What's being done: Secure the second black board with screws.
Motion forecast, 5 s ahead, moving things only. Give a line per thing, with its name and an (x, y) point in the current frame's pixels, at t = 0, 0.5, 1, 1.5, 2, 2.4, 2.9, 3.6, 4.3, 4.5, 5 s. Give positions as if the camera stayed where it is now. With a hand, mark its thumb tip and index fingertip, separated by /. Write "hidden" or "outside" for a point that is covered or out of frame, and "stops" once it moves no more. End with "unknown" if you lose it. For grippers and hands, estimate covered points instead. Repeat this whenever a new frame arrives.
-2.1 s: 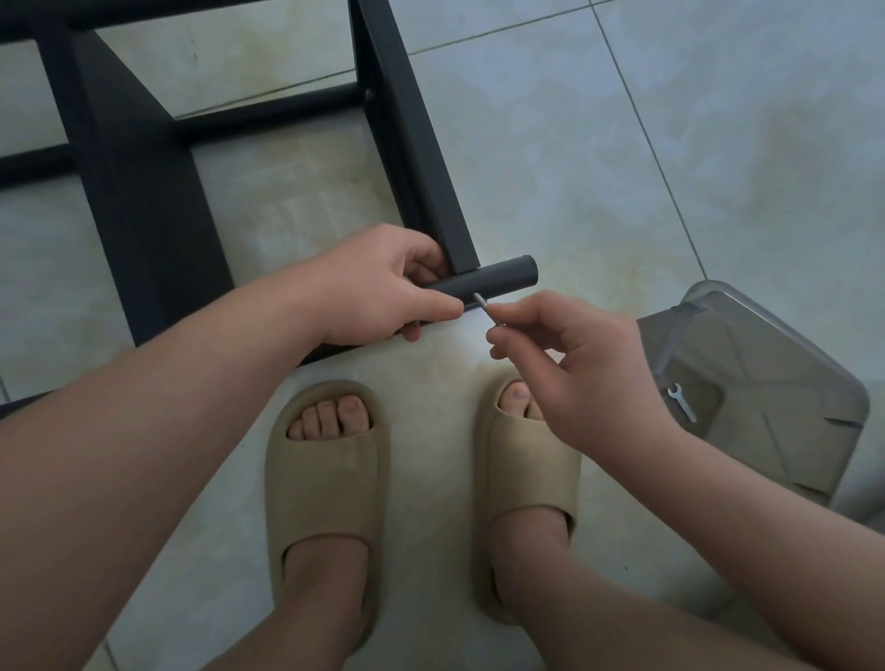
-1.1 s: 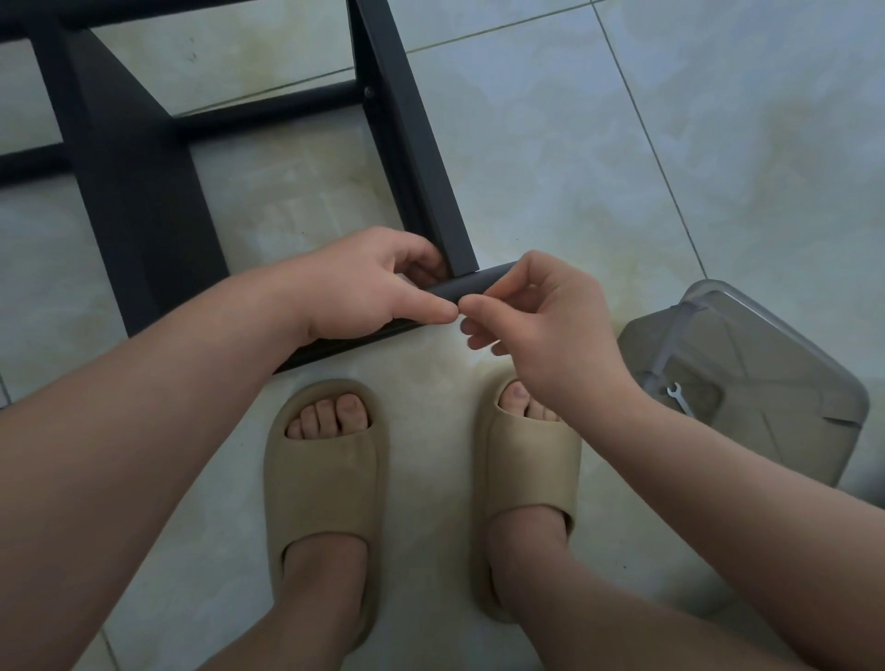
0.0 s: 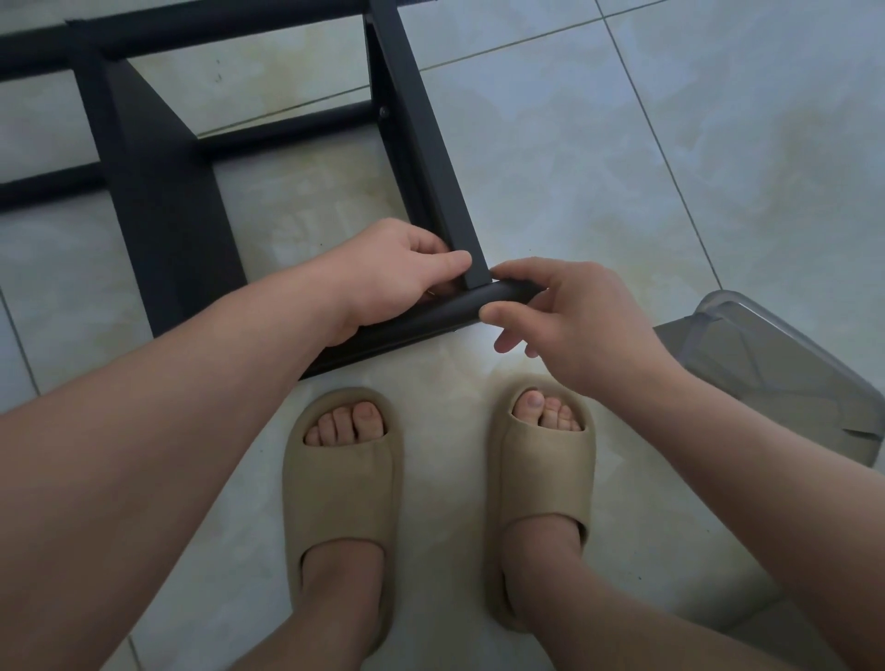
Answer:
black metal shelf rack: (166, 203) (180, 215) (180, 215) (180, 215) (180, 215) (180, 215) (180, 215) (154, 199) (144, 223) stops
small metal nut: hidden hidden hidden (629, 399) (679, 384) (747, 362) (470, 289) hidden hidden hidden hidden
left hand: (471, 258)/(462, 290) (457, 227)/(442, 257) (675, 321)/(672, 324) (658, 385)/(653, 385) (658, 393)/(669, 406) (669, 282)/(678, 319) (493, 262)/(532, 267) (442, 292)/(467, 283) (425, 337)/(452, 329) (418, 344)/(447, 340) (429, 340)/(449, 329)
right hand: (483, 304)/(485, 269) (489, 323)/(492, 264) (704, 433)/(714, 372) (648, 423)/(633, 397) (637, 412)/(642, 409) (734, 375)/(750, 369) (581, 251)/(563, 247) (470, 330)/(431, 173) (445, 375)/(403, 191) (437, 377)/(405, 200) (433, 377)/(408, 208)

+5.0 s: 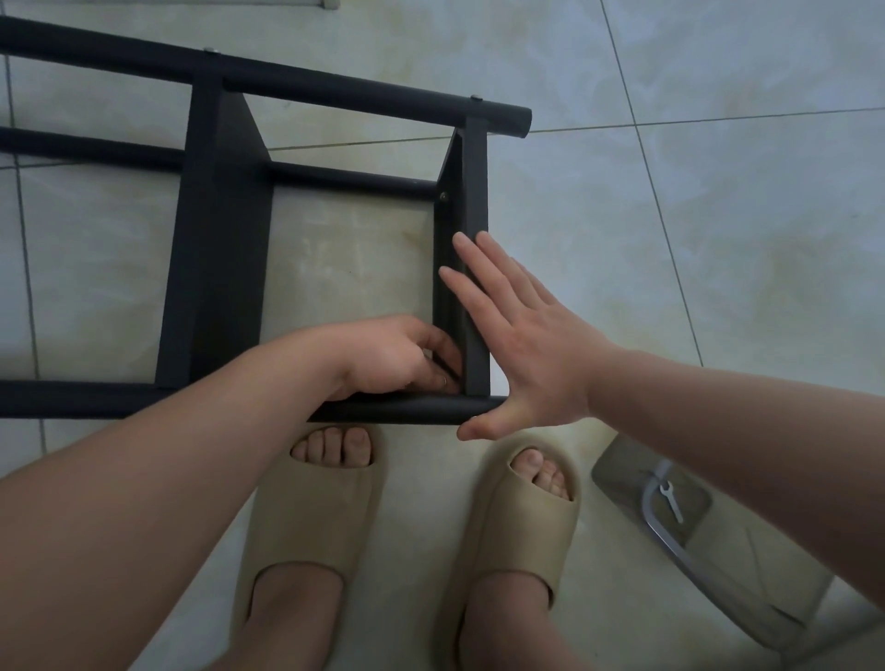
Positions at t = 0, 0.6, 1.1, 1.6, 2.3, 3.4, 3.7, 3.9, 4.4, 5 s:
left hand: (446, 388)/(467, 381) (448, 377)/(458, 368) (458, 391)/(470, 392) (459, 389)/(472, 401) stops

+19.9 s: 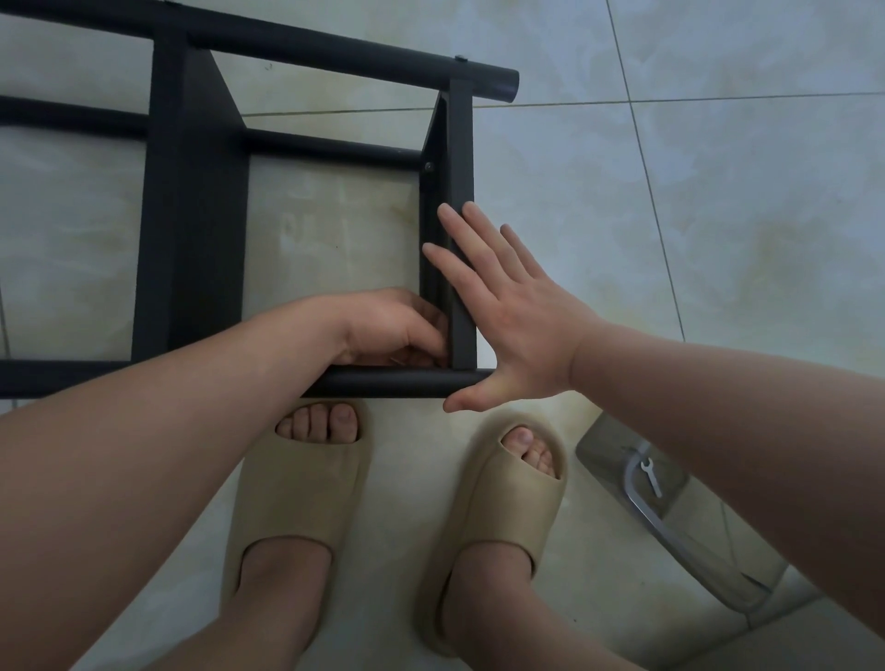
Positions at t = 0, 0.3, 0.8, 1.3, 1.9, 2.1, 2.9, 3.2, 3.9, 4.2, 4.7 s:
black metal shelf rack: (189, 201) (192, 200) (228, 159) stops
small silver wrench: (651, 477) (651, 477) (651, 477) (651, 477) (651, 477) (675, 472) (870, 432) hidden hidden (623, 496) hidden
left hand: (444, 362)/(450, 357) (447, 363)/(466, 358) (474, 257)/(477, 260) (723, 415)/(665, 407) (649, 460)/(615, 452) (639, 453)/(624, 451) (709, 376)/(674, 368) outside unknown
right hand: (435, 399)/(434, 243) (442, 403)/(436, 242) (537, 312)/(545, 225) (829, 518)/(811, 412) (664, 505)/(660, 484) (655, 483)/(660, 466) (882, 433)/outside unknown

